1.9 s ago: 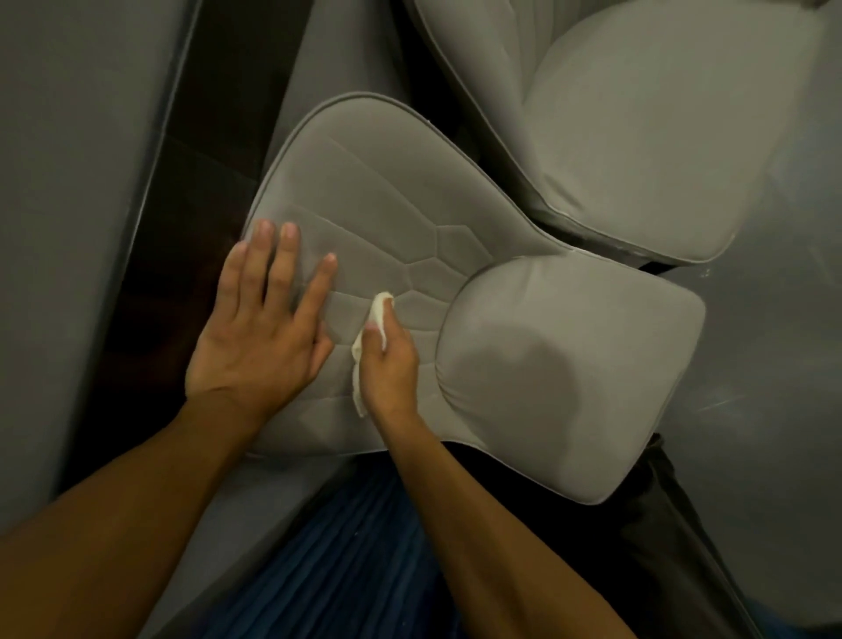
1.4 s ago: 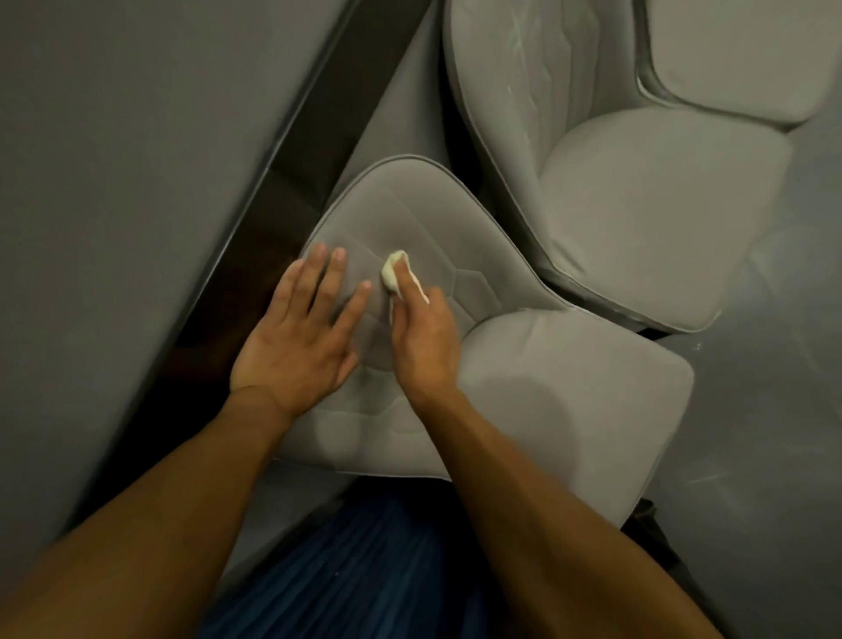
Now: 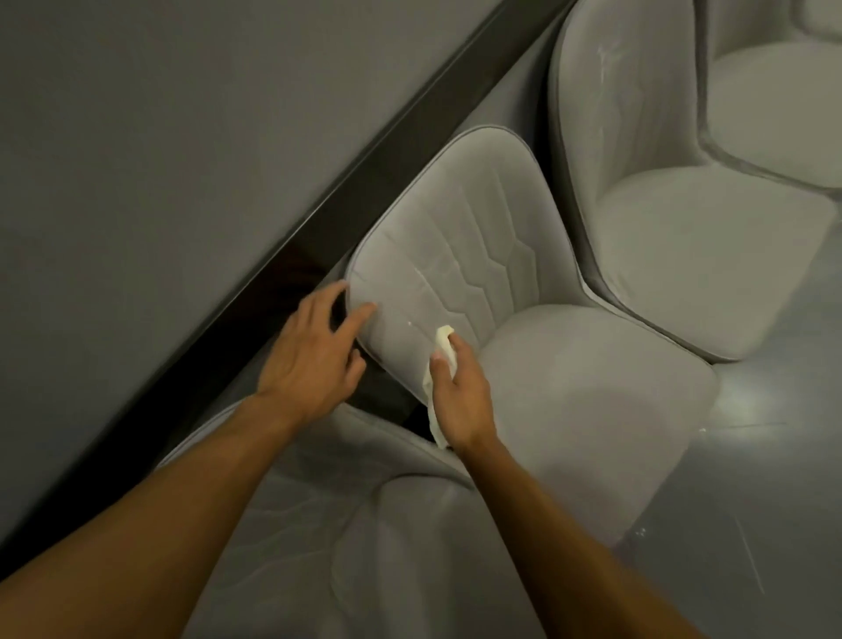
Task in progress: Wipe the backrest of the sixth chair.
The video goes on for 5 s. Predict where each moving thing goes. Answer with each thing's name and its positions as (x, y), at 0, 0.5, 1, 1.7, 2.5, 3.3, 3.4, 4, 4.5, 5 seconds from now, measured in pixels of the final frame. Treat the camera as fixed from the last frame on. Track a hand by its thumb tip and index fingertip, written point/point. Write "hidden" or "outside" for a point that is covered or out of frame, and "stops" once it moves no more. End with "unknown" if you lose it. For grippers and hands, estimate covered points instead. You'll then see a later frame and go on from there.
small pale yellow cloth: (441, 356) (424, 309) (422, 325) (444, 262) (470, 290) (461, 197) (475, 205) (483, 180) (483, 194) (442, 319)
left hand: (358, 358)/(367, 305) (380, 313)/(387, 274) (383, 308)/(391, 270) stops
right hand: (441, 353)/(456, 330) (419, 311)/(434, 292) (421, 330)/(419, 325) (439, 269)/(451, 256) (472, 281)/(477, 283) (455, 193)/(464, 194) (471, 201)/(478, 204) (476, 179)/(489, 175) (477, 196)/(485, 193) (437, 324)/(438, 327)

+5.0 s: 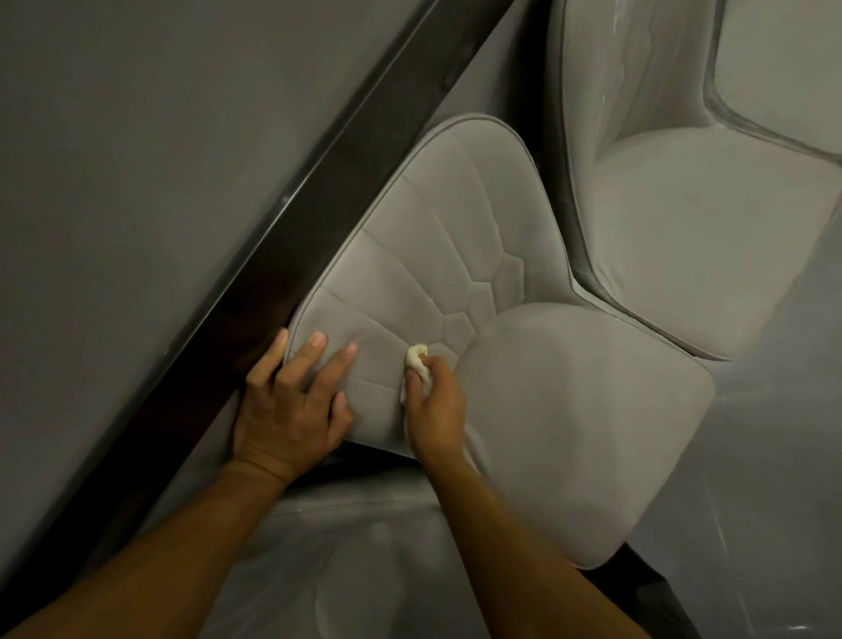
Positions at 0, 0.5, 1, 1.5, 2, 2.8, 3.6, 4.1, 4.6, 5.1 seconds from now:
small pale yellow cloth: (416, 364) (436, 403) (444, 416) (445, 420) (440, 385) (442, 374) (442, 368) (456, 357) (467, 338) (480, 310)
left hand: (338, 378)/(342, 335) (339, 378)/(343, 335) (340, 378)/(342, 336) (336, 378)/(339, 335) (384, 344)/(406, 300) (402, 329)/(416, 282) (404, 324)/(415, 277) (401, 325)/(414, 277) (402, 318)/(415, 278) (401, 330)/(413, 281)
right hand: (410, 370)/(411, 374) (433, 401)/(430, 404) (444, 409)/(442, 418) (446, 410)/(441, 420) (441, 379)/(436, 380) (444, 374)/(444, 373) (440, 364)/(443, 354) (459, 360)/(461, 342) (472, 337)/(479, 326) (490, 311)/(494, 305)

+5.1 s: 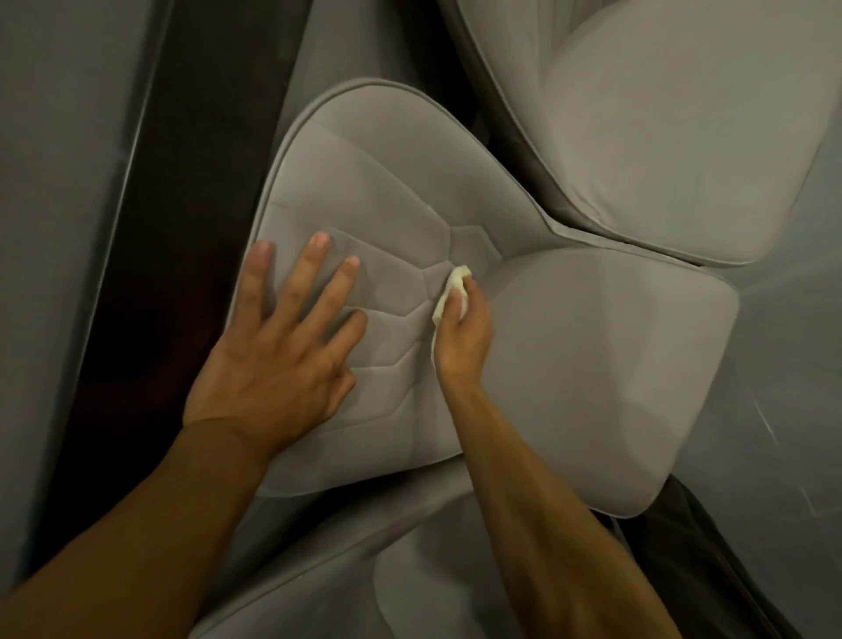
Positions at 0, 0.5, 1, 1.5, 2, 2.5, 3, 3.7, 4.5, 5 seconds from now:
small pale yellow cloth: (451, 292) (476, 251) (478, 270) (423, 220) (435, 265) (461, 279) (473, 299) (442, 301) (442, 389) (445, 396)
right hand: (461, 293)/(467, 281) (477, 249)/(481, 244) (489, 258)/(488, 255) (422, 233)/(431, 207) (438, 268)/(446, 251) (459, 286)/(474, 271) (484, 282)/(475, 285) (450, 290)/(455, 266) (446, 388)/(442, 371) (439, 380)/(433, 392)

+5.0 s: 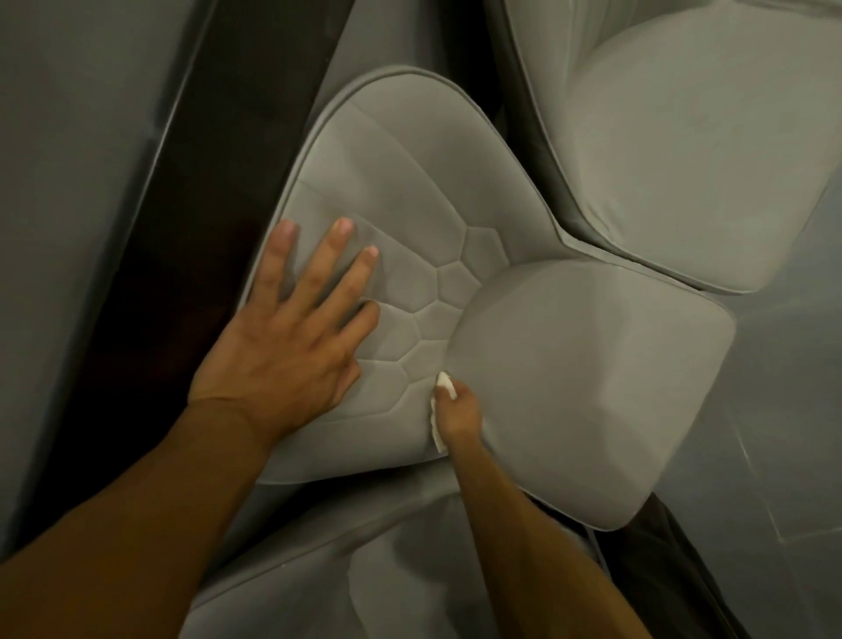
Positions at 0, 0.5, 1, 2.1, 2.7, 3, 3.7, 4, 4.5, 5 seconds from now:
small pale yellow cloth: (441, 397) (452, 330) (475, 285) (525, 278) outside outside outside outside outside outside
left hand: (354, 354)/(358, 295) (362, 355)/(362, 297) (370, 362)/(386, 290) (362, 361)/(359, 315) outside outside outside outside outside outside
right hand: (437, 380)/(428, 392) (459, 314)/(452, 309) (484, 280)/(478, 275) (522, 287)/(526, 245) outside outside outside outside outside outside

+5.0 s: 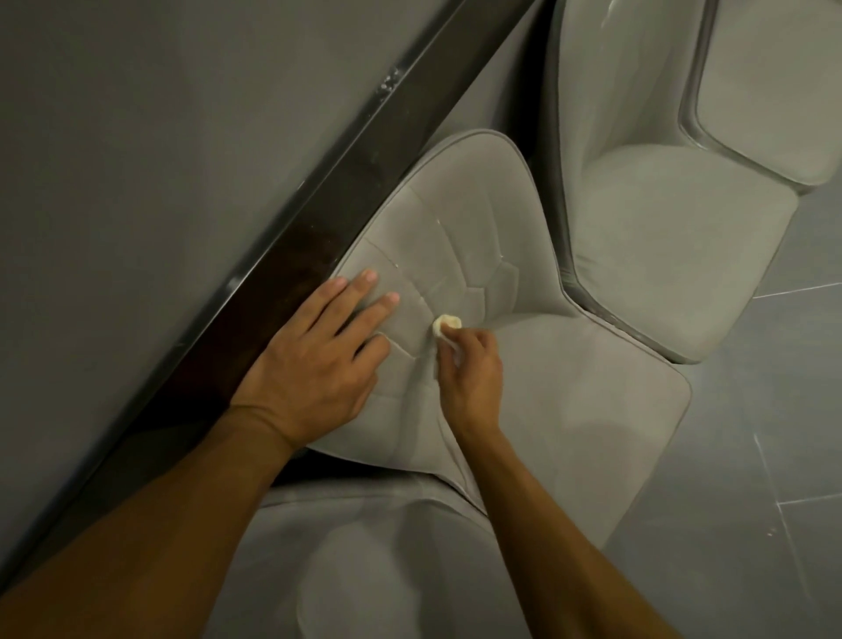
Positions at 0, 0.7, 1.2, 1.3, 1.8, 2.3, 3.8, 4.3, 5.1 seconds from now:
small pale yellow cloth: (446, 327) (417, 276) (414, 259) (428, 269) (456, 229) (465, 294) (465, 319) (407, 281) (450, 312)
left hand: (378, 358)/(367, 353) (381, 359)/(372, 340) (379, 355)/(374, 333) (381, 356)/(374, 337) (379, 360)/(368, 344) (375, 355)/(365, 346) (376, 356)/(365, 348) (382, 356)/(370, 338) (375, 357)/(364, 345)
right hand: (441, 340)/(446, 328) (416, 303)/(423, 276) (408, 287)/(412, 259) (422, 295)/(426, 273) (448, 252)/(457, 231) (466, 299)/(469, 289) (464, 326)/(467, 315) (420, 304)/(414, 275) (456, 330)/(452, 308)

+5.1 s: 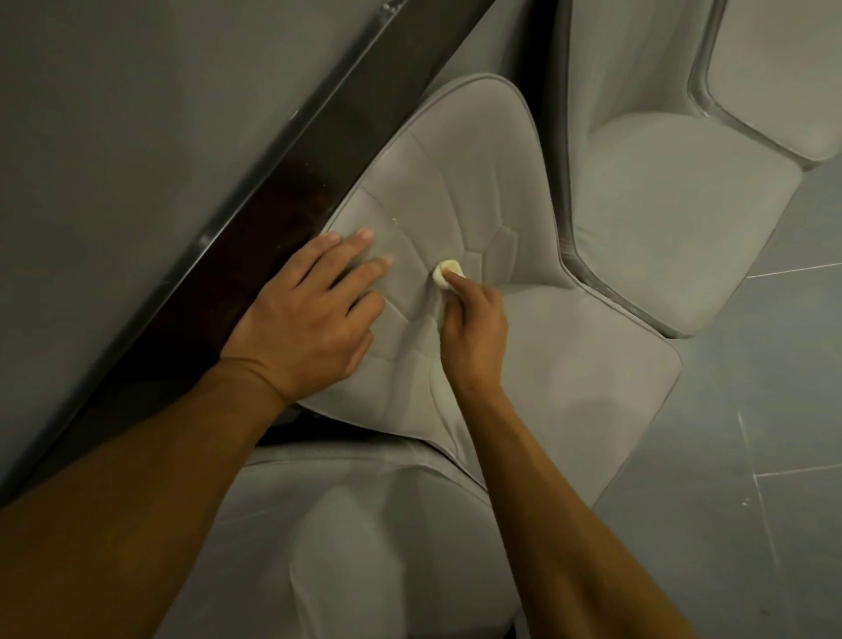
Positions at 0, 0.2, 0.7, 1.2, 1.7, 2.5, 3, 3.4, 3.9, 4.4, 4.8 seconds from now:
small pale yellow cloth: (446, 274) (395, 303) (394, 313) (396, 295) (448, 358) (415, 399) (420, 347) (421, 341) (409, 351) (419, 327) (442, 344)
left hand: (369, 314)/(358, 302) (372, 312)/(367, 290) (372, 315)/(359, 298) (375, 311)/(370, 280) (365, 315)/(352, 307) stops
right hand: (452, 292)/(449, 269) (396, 328)/(388, 295) (384, 333)/(374, 306) (390, 324)/(389, 287) (454, 361)/(452, 341) (418, 389)/(409, 384) (426, 344)/(426, 326) (425, 334)/(423, 322) (416, 344)/(415, 329) (426, 319)/(433, 300) (449, 344)/(454, 328)

